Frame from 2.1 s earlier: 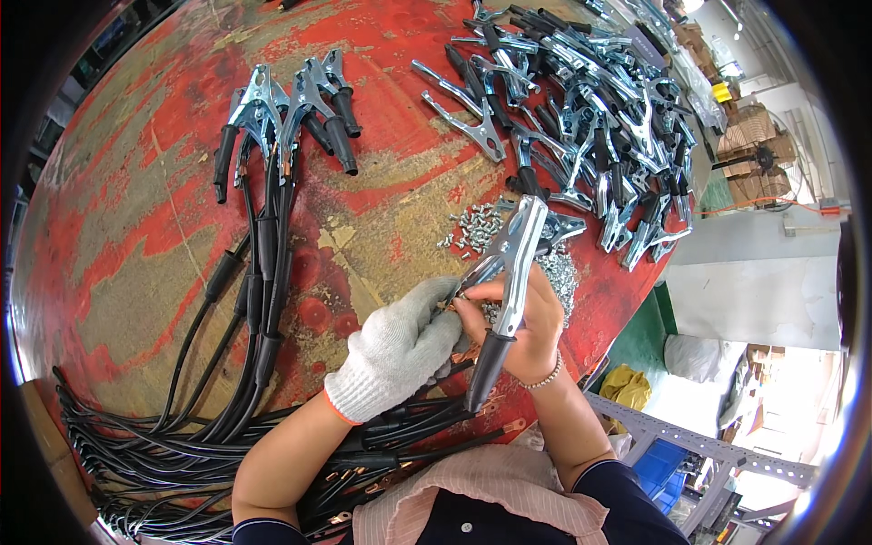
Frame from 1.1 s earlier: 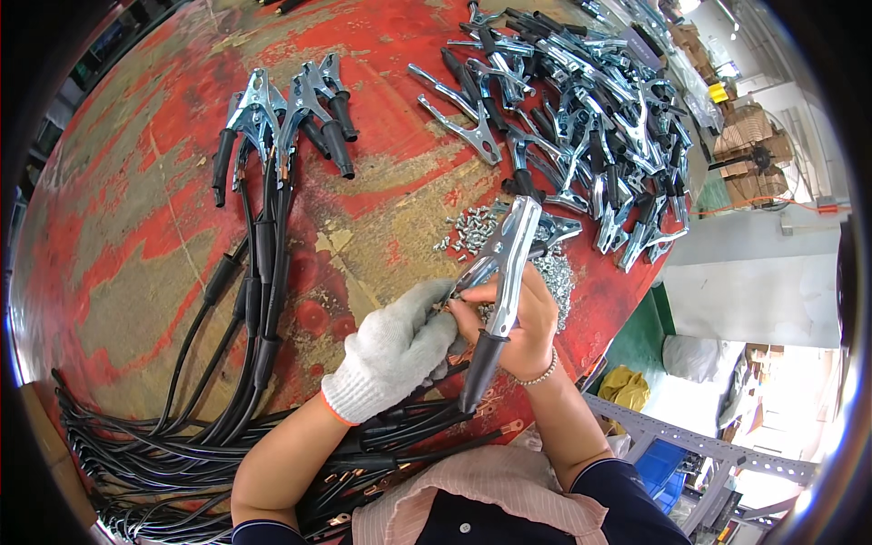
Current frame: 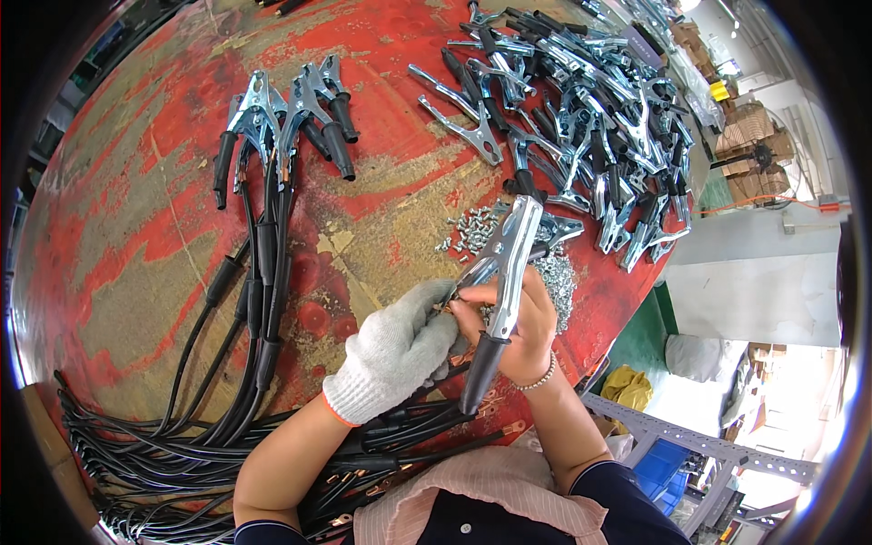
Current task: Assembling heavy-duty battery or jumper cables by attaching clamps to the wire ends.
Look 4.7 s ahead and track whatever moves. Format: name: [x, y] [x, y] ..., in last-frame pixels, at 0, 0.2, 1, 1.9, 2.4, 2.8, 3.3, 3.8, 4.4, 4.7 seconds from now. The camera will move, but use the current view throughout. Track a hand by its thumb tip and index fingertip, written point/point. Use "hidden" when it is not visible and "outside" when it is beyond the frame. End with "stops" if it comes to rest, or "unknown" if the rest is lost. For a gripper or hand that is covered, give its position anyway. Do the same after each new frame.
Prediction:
metal clamp with black grip: [504, 289] [503, 288] [503, 287] [311, 133] stops
metal clamp with black grip: [556, 230] [556, 230] [556, 230] [550, 231] [580, 279] [556, 318] [571, 344] [568, 344] [571, 346] [552, 349]
black cable with copper lug: [440, 309] [442, 307] [439, 308] [298, 284] stops
black cable with copper lug: hidden hidden hidden hidden [435, 333] [435, 304] [462, 347] [462, 340] [465, 341] [471, 339]
left hand: [444, 320]/[450, 295] [444, 320]/[450, 295] [443, 322]/[447, 298] [397, 342]/[384, 320] [433, 343]/[421, 339] [435, 324]/[433, 330] [460, 358]/[448, 361] [456, 350]/[448, 355] [457, 351]/[451, 356] [468, 347]/[465, 340]
right hand: [456, 306]/[467, 295] [465, 323]/[471, 308] [472, 327]/[479, 314] [564, 252]/[558, 233] [611, 297]/[592, 265] [586, 305]/[565, 280] [586, 348]/[553, 304] [582, 349]/[543, 306] [582, 358]/[555, 309] [575, 357]/[549, 305]

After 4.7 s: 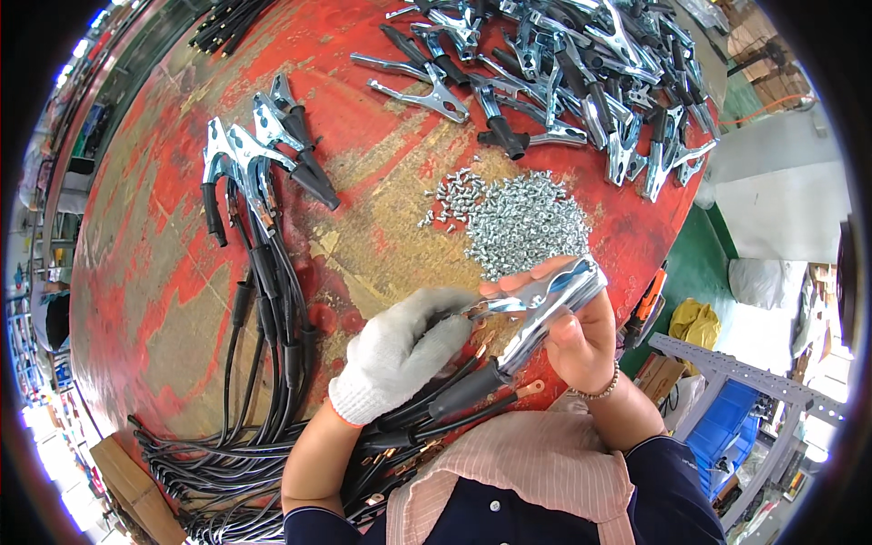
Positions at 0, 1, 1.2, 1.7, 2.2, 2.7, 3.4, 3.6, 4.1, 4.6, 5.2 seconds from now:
metal clamp with black grip: [537, 316] [497, 286] [509, 286] [438, 259] [422, 250] [445, 257] [500, 272] stops
black cable with copper lug: [466, 312] [446, 286] [455, 283] hidden hidden hidden [451, 291] stops
left hand: [460, 321]/[463, 312] [440, 301]/[447, 286] [446, 302]/[449, 276] [424, 288]/[431, 267] [413, 282]/[430, 266] [432, 286]/[439, 264] [453, 308]/[459, 277] stops
right hand: [561, 323]/[532, 265] [475, 272]/[465, 258] [518, 255]/[498, 241] [517, 296]/[508, 266] [558, 309]/[554, 298] [547, 312]/[551, 303] [473, 289]/[471, 278] [476, 289]/[474, 276] [469, 286]/[474, 271] [470, 288]/[470, 274] [467, 287]/[467, 273]

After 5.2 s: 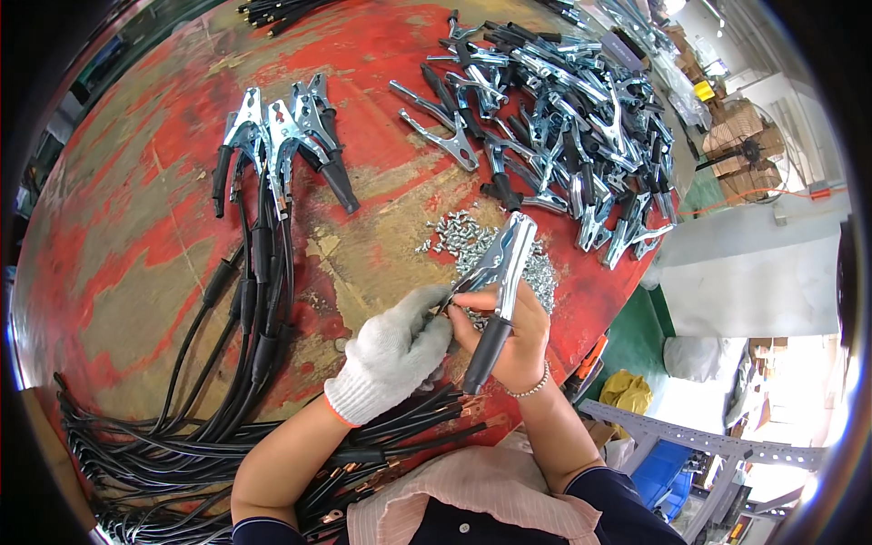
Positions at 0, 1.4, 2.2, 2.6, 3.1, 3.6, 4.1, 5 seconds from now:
metal clamp with black grip: [501, 293] [501, 291] [500, 291] [499, 290] [494, 291] [472, 277] [454, 239] [413, 237]
left hand: [440, 325]/[445, 299] [441, 326]/[445, 301] [440, 325]/[445, 302] [441, 325]/[445, 299] [439, 325]/[443, 299] [437, 310]/[441, 292] [422, 287]/[420, 257] [393, 293]/[397, 256]
right hand: [455, 311]/[462, 296] [455, 311]/[467, 297] [454, 311]/[464, 295] [456, 312]/[463, 295] [452, 313]/[464, 298] [467, 390]/[462, 377] [556, 539]/outside [547, 491]/[508, 482]

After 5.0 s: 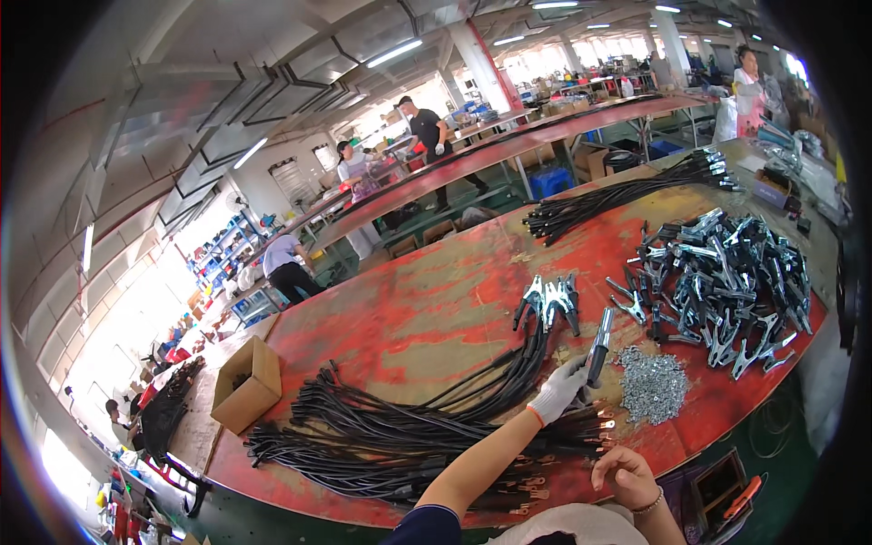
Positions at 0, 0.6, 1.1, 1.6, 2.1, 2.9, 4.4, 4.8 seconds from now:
metal clamp with black grip: [599, 346] [593, 356] [603, 353] [597, 355] [619, 351] [642, 364] stops
left hand: [584, 371]/[592, 358] [582, 382]/[589, 376] [587, 380]/[594, 374] [585, 382]/[591, 380] [605, 370]/[611, 371] [611, 383]/[617, 376] stops
right hand: [620, 475]/[600, 467] [625, 461]/[621, 452] [602, 471]/[598, 461] [612, 451]/[605, 441] [620, 405]/[620, 396] [619, 376]/[622, 363] stops

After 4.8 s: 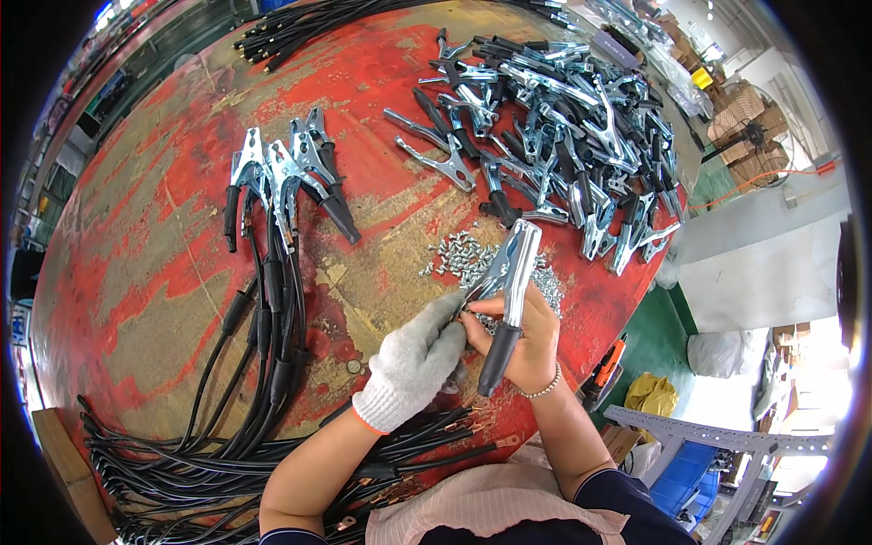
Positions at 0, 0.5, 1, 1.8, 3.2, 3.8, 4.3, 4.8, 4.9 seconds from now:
metal clamp with black grip: [510, 300] [496, 291] [496, 287] [460, 274] [469, 285] [522, 306] stops
left hand: [457, 330]/[460, 304] [452, 330]/[452, 301] [458, 329]/[459, 301] [443, 315]/[450, 297] [455, 326]/[462, 307] [471, 342]/[477, 316] stops
right hand: [469, 320]/[477, 305] [462, 314]/[473, 303] [466, 317]/[476, 305] [510, 321]/[515, 312] [519, 362]/[523, 357] [503, 332]/[513, 318] [491, 329]/[495, 315] stops

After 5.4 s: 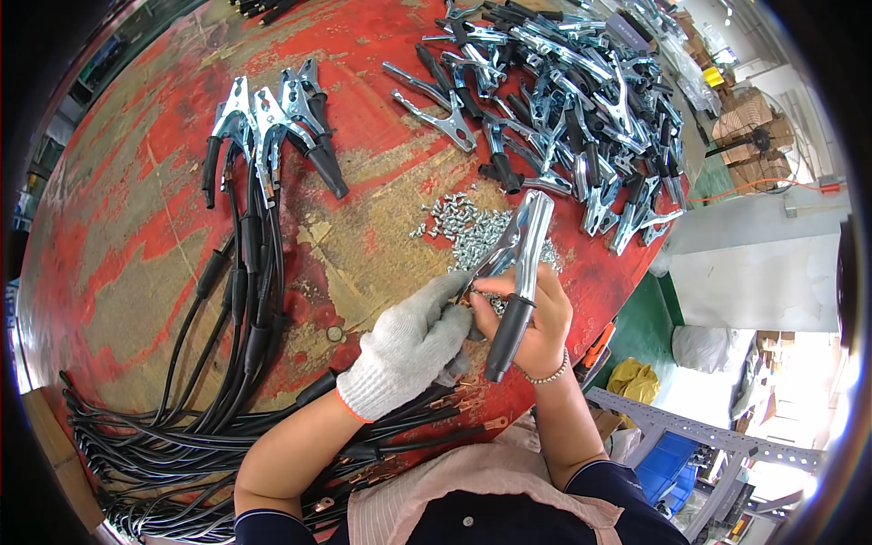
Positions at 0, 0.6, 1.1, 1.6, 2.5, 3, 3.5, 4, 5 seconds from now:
metal clamp with black grip: [519, 275] [518, 275] [518, 273] [521, 277] [517, 276] [468, 251] [462, 262] [427, 251] [461, 272]
left hand: [460, 314]/[465, 285] [459, 312]/[464, 284] [458, 311]/[462, 283] [460, 315]/[464, 287] [456, 314]/[464, 285] [445, 300]/[456, 276] [455, 311]/[453, 268] [440, 303]/[434, 292] [450, 305]/[451, 300]
right hand: [477, 297]/[486, 285] [477, 297]/[484, 281] [474, 296]/[486, 283] [473, 299]/[485, 285] [478, 299]/[484, 283] [517, 284]/[523, 268] [501, 260]/[450, 260] [633, 359]/[616, 342] [500, 352]/[509, 343]

